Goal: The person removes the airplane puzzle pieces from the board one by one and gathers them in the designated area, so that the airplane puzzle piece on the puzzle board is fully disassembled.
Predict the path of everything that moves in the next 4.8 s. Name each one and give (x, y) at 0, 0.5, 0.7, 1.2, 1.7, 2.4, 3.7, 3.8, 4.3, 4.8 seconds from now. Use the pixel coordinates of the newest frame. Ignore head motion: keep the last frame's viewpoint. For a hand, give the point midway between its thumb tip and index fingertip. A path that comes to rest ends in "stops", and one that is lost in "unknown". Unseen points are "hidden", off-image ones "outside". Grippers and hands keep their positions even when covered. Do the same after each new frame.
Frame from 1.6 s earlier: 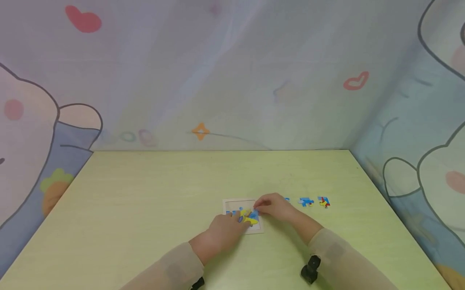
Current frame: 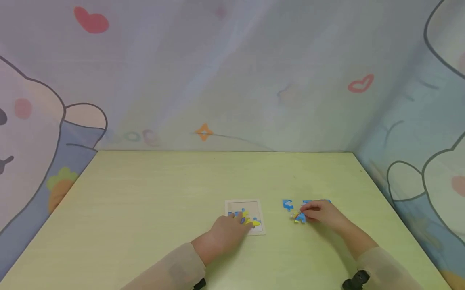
blue and yellow puzzle piece with red mark: (299, 217) (315, 217) (322, 218) (332, 219) stops
right hand: (296, 208) (309, 209) (315, 209) (326, 210) (328, 212) (320, 208) (263, 203) (258, 204) (246, 203) (245, 207)

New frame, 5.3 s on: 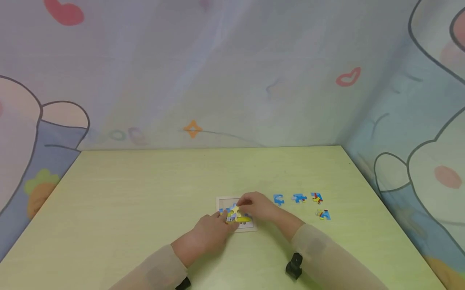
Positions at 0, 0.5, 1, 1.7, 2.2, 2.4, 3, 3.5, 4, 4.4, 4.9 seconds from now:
yellow puzzle piece with blue tabs: (235, 213) (235, 210) (239, 210) (247, 210) (255, 210) (260, 210) (273, 210) (287, 210) (298, 211) (304, 213) (305, 213)
right hand: (236, 203) (236, 202) (240, 202) (247, 201) (256, 201) (259, 201) (272, 201) (286, 202) (295, 203) (299, 206) (301, 206)

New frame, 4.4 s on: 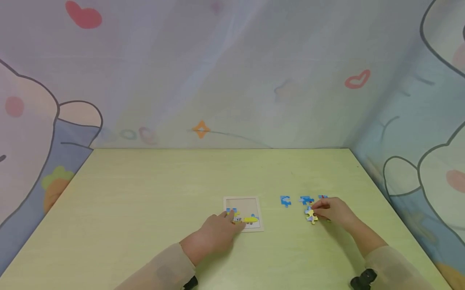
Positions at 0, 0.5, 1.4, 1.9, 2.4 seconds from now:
right hand: (306, 207) (308, 208) (280, 198) (242, 204) (235, 206)

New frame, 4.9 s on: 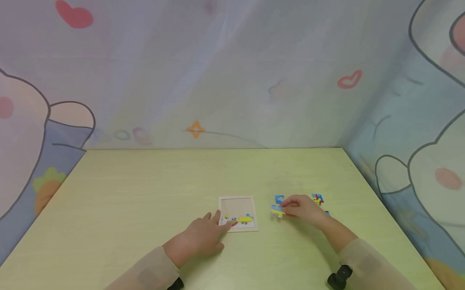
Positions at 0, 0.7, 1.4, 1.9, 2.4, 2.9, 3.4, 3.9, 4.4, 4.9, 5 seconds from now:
blue puzzle piece with yellow stripe: (278, 212) (287, 212) (286, 214) (284, 215) (284, 215) (284, 215) (284, 215) hidden hidden hidden hidden
white and yellow corner puzzle piece: (248, 222) (248, 222) (248, 222) (248, 222) (248, 222) (248, 222) (248, 222) (249, 221) (252, 220) (272, 219) (276, 220)
left hand: (227, 228) (227, 228) (227, 228) (226, 227) (226, 226) (234, 229) (236, 232) stops
right hand: (277, 204) (286, 204) (284, 206) (281, 208) (278, 205) (252, 211) (246, 212) (247, 210) (250, 208) (268, 209) (272, 209)

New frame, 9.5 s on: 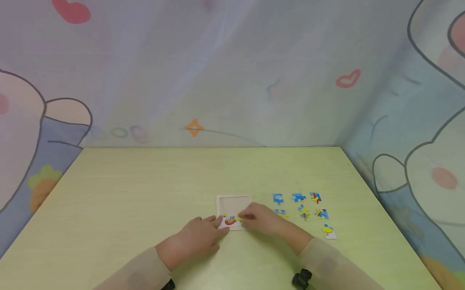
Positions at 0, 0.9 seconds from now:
right hand: (238, 214) (247, 211)

